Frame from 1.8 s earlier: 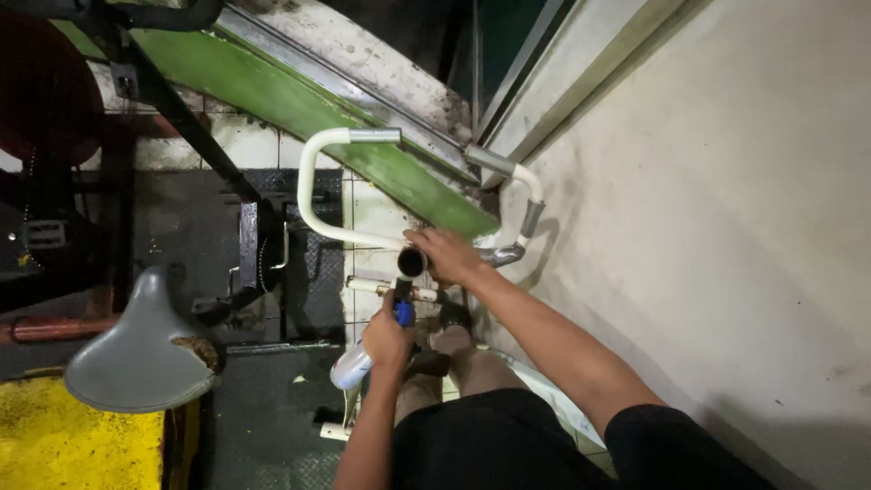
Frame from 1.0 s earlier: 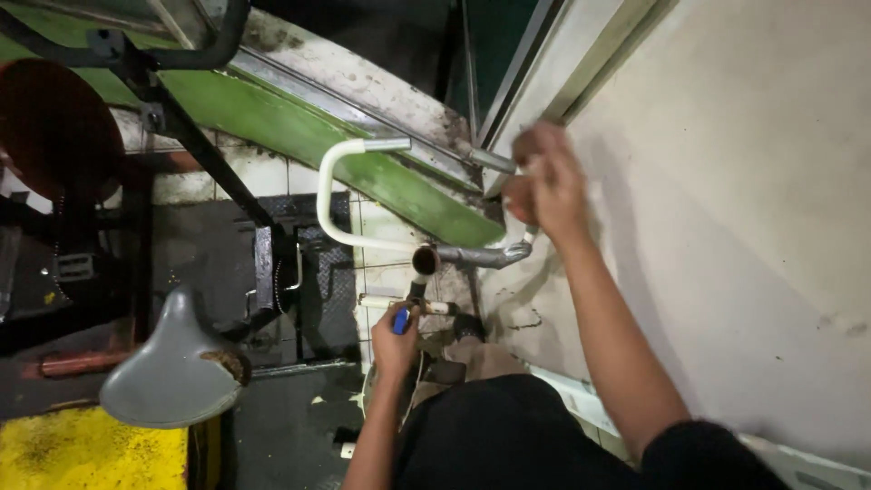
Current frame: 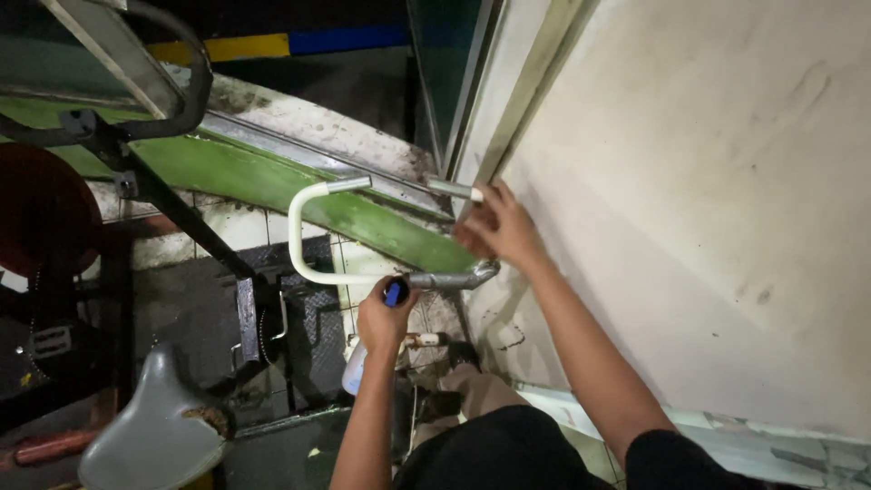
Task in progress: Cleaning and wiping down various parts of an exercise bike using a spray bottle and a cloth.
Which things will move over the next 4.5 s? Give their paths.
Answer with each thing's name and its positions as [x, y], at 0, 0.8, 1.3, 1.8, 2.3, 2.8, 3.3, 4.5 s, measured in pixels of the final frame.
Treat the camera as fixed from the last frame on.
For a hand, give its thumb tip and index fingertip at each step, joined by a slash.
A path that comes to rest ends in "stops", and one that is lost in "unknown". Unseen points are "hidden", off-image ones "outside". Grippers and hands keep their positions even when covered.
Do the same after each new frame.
clear spray bottle with blue nozzle: [365, 351] [362, 350] [370, 353] [371, 345] [377, 344] [375, 335] [379, 334] [373, 342]
brown cloth: [475, 231] [478, 264] [443, 286] [435, 290] [448, 283] [463, 275] [480, 271] [489, 238]
right hand: [473, 210]/[478, 180] [485, 258]/[496, 254] [443, 294]/[437, 261] [403, 266]/[408, 250] [431, 294]/[432, 279] [476, 312]/[457, 281] [477, 254]/[507, 241] [516, 214]/[511, 207]

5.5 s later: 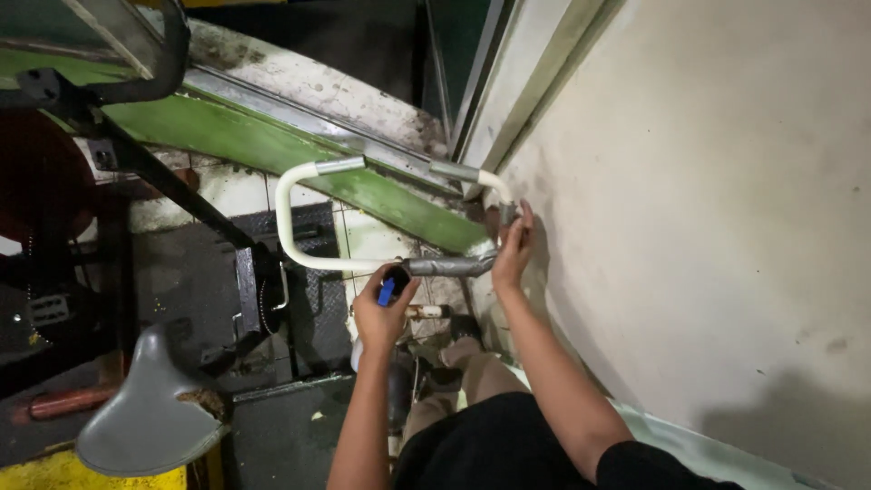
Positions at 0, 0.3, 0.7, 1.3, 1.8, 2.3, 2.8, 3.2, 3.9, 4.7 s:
clear spray bottle with blue nozzle: [370, 331] [369, 329] [371, 329] [370, 329] [374, 331] [366, 347] [467, 378] [530, 369] [585, 407] [435, 366]
brown cloth: [498, 225] [499, 256] [495, 240] [463, 186] [410, 174] [482, 345] [494, 384] [550, 425] [538, 444] [362, 410]
left hand: [416, 283]/[392, 268] [414, 280]/[392, 266] [415, 280]/[393, 266] [411, 280]/[390, 267] [413, 283]/[383, 266] [397, 297]/[395, 298] [482, 391]/[445, 368] [561, 429]/[528, 400] [553, 438]/[520, 406] [348, 393]/[333, 404]
right hand: [522, 219]/[516, 212] [529, 236]/[500, 237] [478, 231]/[494, 223] [447, 174]/[455, 145] [410, 141]/[406, 150] [455, 314]/[452, 297] [464, 356]/[458, 335] [529, 362]/[530, 337] [555, 417]/[554, 392] [406, 403]/[393, 371]

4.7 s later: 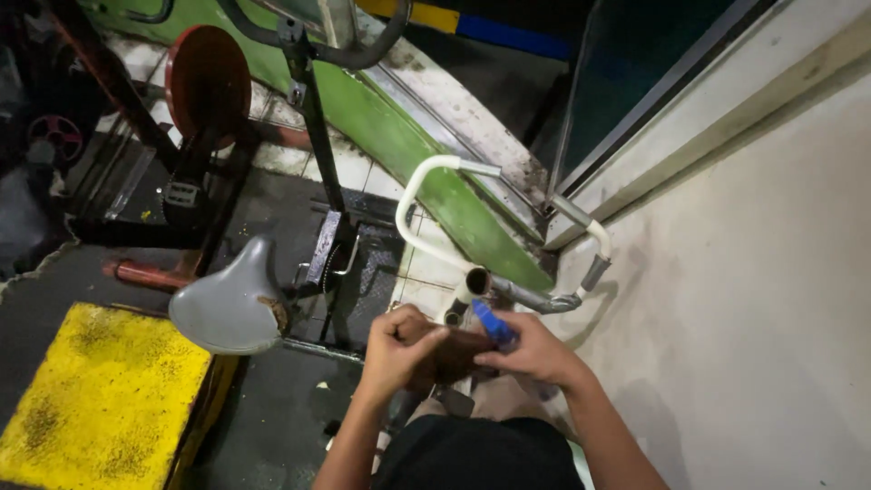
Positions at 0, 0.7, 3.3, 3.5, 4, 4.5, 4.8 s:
clear spray bottle with blue nozzle: [514, 348] [494, 327] [548, 332] [539, 342] [538, 336] [510, 321] [497, 324]
brown cloth: [446, 351] [409, 325] [500, 306] [488, 337] [455, 358] [401, 344] [362, 326]
left hand: [445, 333]/[428, 335] [361, 301]/[360, 315] unknown
right hand: [480, 363]/[478, 336] [463, 327]/[465, 305] [516, 323]/[514, 301] [502, 342]/[497, 315] [499, 348]/[496, 320] [504, 278]/[493, 243] [478, 257]/[469, 270]

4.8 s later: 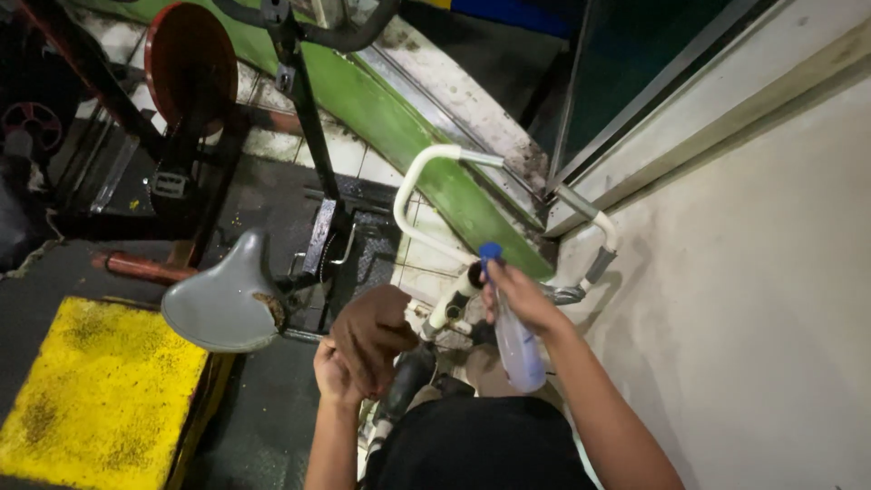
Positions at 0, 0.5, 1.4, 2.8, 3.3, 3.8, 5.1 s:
clear spray bottle with blue nozzle: [513, 333] [511, 289] [502, 296] [489, 307] [492, 309] [494, 315] [492, 301]
brown cloth: [373, 335] [367, 306] [390, 226] [416, 264] [382, 139] [404, 145] [394, 263]
left hand: [332, 335]/[355, 319] [345, 300]/[370, 284] [381, 210]/[402, 215] [392, 236]/[417, 243] [363, 126]/[395, 152] [418, 131]/[404, 128] [376, 252]/[404, 248]
right hand: [492, 266]/[482, 277] [473, 218]/[470, 243] [488, 232]/[473, 252] [483, 253]/[477, 274] [485, 251]/[481, 277] [486, 257]/[483, 280] [477, 247]/[471, 249]

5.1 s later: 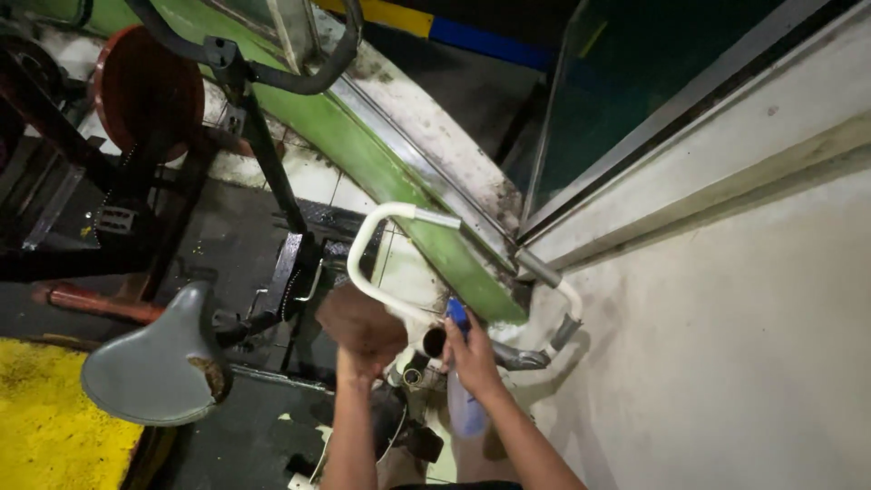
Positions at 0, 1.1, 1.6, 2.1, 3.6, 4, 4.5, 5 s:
brown cloth: [362, 324] [393, 218] [368, 258] [407, 313] [429, 236] [375, 269] [381, 293] [406, 318]
left hand: [341, 315]/[373, 306] [414, 221]/[411, 211] [370, 225]/[378, 237] [376, 312]/[393, 304] [452, 239]/[437, 215] [349, 243]/[369, 246] [372, 269]/[348, 270] [424, 325]/[429, 325]
right hand: [447, 321]/[442, 320] [446, 332]/[445, 324] [446, 335]/[446, 324] [445, 331]/[443, 333] [450, 337]/[444, 333] [455, 334]/[448, 330] [449, 329]/[446, 329] [454, 337]/[451, 337]

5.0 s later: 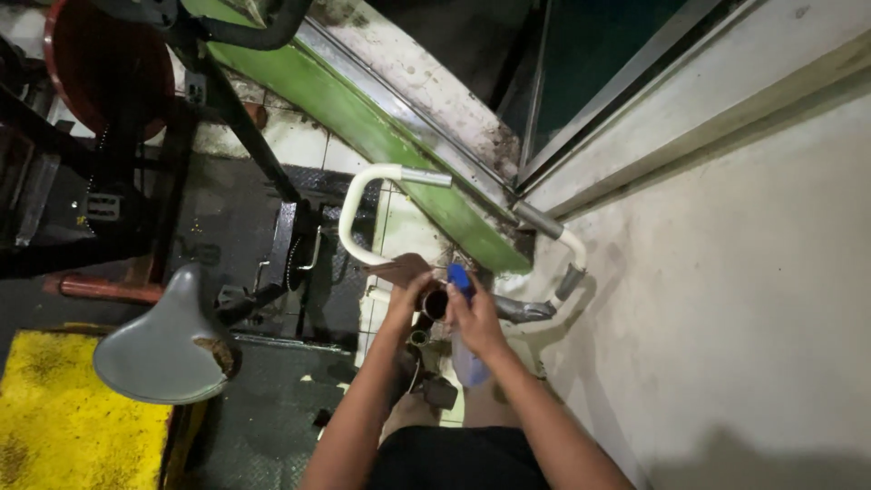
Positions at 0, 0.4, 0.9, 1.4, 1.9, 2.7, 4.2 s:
clear spray bottle with blue nozzle: [467, 338] [518, 378] [551, 387] [555, 389] [542, 388] [540, 393] [463, 389]
brown cloth: [403, 271] [423, 274] [438, 285] [435, 277] [457, 289] [441, 296] [472, 313]
left hand: [422, 276]/[427, 275] [436, 297]/[434, 288] [442, 310]/[446, 301] [442, 296]/[435, 265] [440, 299]/[446, 290] [481, 324]/[454, 310] [513, 406]/[486, 348]
right hand: [450, 289]/[448, 288] [535, 337]/[521, 333] [580, 342]/[562, 349] [581, 343]/[567, 335] [562, 341]/[547, 332] [557, 350]/[544, 349] [474, 386]/[478, 366]

